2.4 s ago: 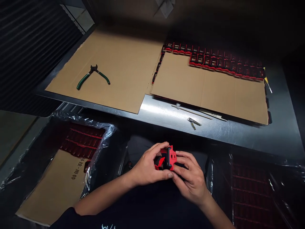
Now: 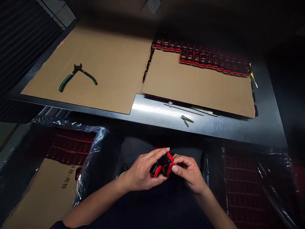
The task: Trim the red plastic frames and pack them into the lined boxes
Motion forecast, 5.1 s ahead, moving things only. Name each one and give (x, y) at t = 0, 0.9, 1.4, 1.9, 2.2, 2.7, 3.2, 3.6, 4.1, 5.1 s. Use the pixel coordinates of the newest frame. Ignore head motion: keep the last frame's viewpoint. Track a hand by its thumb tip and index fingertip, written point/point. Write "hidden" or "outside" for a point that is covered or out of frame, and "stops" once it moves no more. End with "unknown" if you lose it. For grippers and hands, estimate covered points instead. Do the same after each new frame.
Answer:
red and black plastic frame: (169, 164) (170, 167) (170, 166) (163, 164) (157, 159) (150, 161) (157, 162) (155, 161) (154, 158) (166, 165)
red and black plastic frame: (156, 170) (156, 171) (153, 169) (151, 167) (147, 163) (142, 175) (146, 164) (145, 163) (144, 171) (155, 170)
metal nail clipper: (186, 120) (186, 120) (186, 120) (186, 120) (186, 120) (190, 123) (173, 172) (167, 176) (175, 176) (175, 165)
left hand: (164, 174)/(169, 150) (168, 185)/(172, 157) (164, 180)/(168, 158) (159, 177)/(170, 156) (151, 173)/(165, 151) (136, 170)/(160, 149) (149, 184)/(160, 148) (148, 181)/(160, 149) (143, 155)/(165, 154) (167, 179)/(168, 148)
right hand: (171, 168)/(170, 167) (175, 169)/(167, 165) (173, 175)/(173, 170) (167, 171)/(161, 171) (168, 166)/(164, 163) (188, 125)/(192, 122) (179, 174)/(176, 167) (173, 181)/(170, 174) (183, 181)/(176, 168) (179, 164)/(171, 159)

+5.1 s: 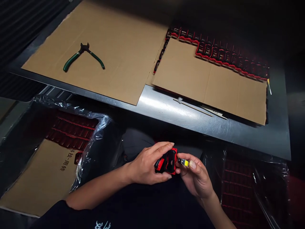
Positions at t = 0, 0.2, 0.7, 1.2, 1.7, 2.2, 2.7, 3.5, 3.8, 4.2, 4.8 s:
red and black plastic frame: (171, 162) (171, 162) (173, 170) (172, 169) (172, 169) (171, 169) (153, 157) (161, 167) (160, 164) stops
red and black plastic frame: (160, 165) (158, 164) (158, 167) (158, 166) (159, 167) (158, 166) (142, 160) (152, 166) (149, 163) (151, 164) (152, 161)
metal nail clipper: (183, 163) (184, 166) (183, 177) (182, 176) (181, 177) (179, 178) (201, 118) stops
left hand: (170, 175)/(176, 144) (170, 177)/(175, 146) (172, 187)/(177, 151) (172, 186)/(176, 151) (171, 187)/(177, 151) (170, 189)/(175, 152) (152, 181)/(153, 143) (163, 186)/(159, 151) (164, 181)/(159, 147) (164, 188)/(161, 149) (164, 179)/(161, 148)
right hand: (187, 163)/(178, 156) (191, 167)/(183, 158) (180, 183)/(177, 183) (179, 183)/(175, 182) (178, 183)/(174, 180) (177, 184)/(172, 183) (199, 125)/(202, 123) (163, 163)/(159, 161) (171, 154)/(163, 159) (167, 161)/(158, 164) (167, 161)/(163, 162)

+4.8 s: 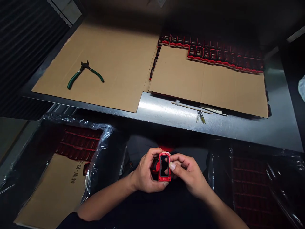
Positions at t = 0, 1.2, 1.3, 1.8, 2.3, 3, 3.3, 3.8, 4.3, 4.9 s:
red and black plastic frame: (164, 167) outside outside outside hidden hidden hidden hidden hidden hidden
red and black plastic frame: (155, 166) (170, 157) (170, 157) (175, 158) (190, 156) (170, 157) (170, 160) (173, 158) stops
right hand: (169, 164)/(167, 165) outside outside outside unknown

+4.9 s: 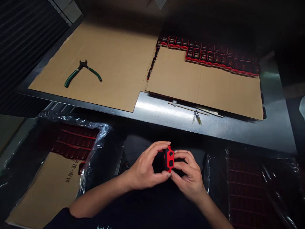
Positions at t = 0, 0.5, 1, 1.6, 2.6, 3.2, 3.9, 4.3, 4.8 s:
red and black plastic frame: (169, 160) (169, 160) (171, 165) (175, 159) (164, 161) (167, 159) (172, 170) stops
metal nail clipper: (196, 116) (196, 116) (196, 116) (196, 116) (196, 116) (198, 116) (184, 178) stops
left hand: (168, 171)/(170, 147) (165, 168)/(171, 145) (169, 174)/(164, 145) (168, 171)/(166, 143) (162, 179)/(166, 148) (167, 174)/(168, 146) (173, 182)/(176, 152) (172, 183)/(174, 152) (172, 184)/(172, 151)
right hand: (169, 167)/(168, 168) (175, 165)/(173, 156) (175, 165)/(172, 160) (172, 166)/(173, 156) (208, 122)/(215, 119) (195, 120)/(201, 118) (183, 184)/(177, 183) (182, 184)/(176, 182) (182, 186)/(176, 183)

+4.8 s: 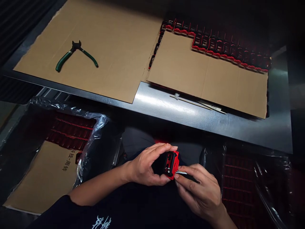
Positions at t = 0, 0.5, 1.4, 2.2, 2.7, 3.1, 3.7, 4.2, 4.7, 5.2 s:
red and black plastic frame: (172, 165) (170, 165) (160, 163) (163, 171) (163, 173) (163, 173) (163, 174) (163, 174) (162, 174) (159, 164)
metal nail clipper: (181, 172) (179, 174) (196, 117) stops
left hand: (170, 177)/(173, 146) (170, 179)/(167, 142) (161, 174)/(162, 150) (164, 178)/(168, 161) (164, 180)/(169, 163) (164, 179)/(171, 164) (164, 181)/(171, 164) (165, 184)/(171, 164) (164, 183)/(170, 163) (162, 181)/(161, 151)
right hand: (180, 180)/(174, 177) (179, 182)/(171, 178) (165, 165)/(157, 156) (167, 167)/(162, 175) (167, 170)/(163, 178) (167, 170)/(164, 179) (168, 171)/(167, 181) (169, 172)/(167, 182) (169, 171)/(166, 180) (183, 147)/(176, 151)

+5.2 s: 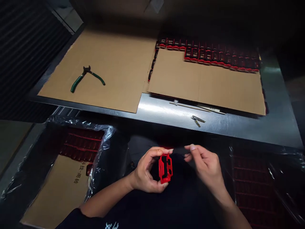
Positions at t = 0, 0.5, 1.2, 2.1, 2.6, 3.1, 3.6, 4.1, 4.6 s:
red and black plastic frame: (165, 168) (167, 162) (167, 160) hidden hidden hidden (82, 172) stops
red and black plastic frame: (255, 66) (255, 66) (255, 66) (255, 66) (257, 59) (181, 152) (180, 154) (171, 156) (174, 156)
red and black plastic frame: (249, 65) (249, 65) (249, 65) (249, 65) (249, 65) (204, 115) (164, 159) (158, 165) (157, 167)
left hand: (169, 184)/(165, 154) (167, 180)/(164, 149) (163, 181)/(162, 152) unknown
right hand: (187, 150)/(180, 154) (171, 174)/(164, 160) (164, 174)/(161, 162) (183, 133)/(182, 132) (246, 63)/(250, 60) (174, 155)/(175, 147) (170, 146)/(166, 140) (182, 147)/(176, 143) (174, 157)/(173, 155)

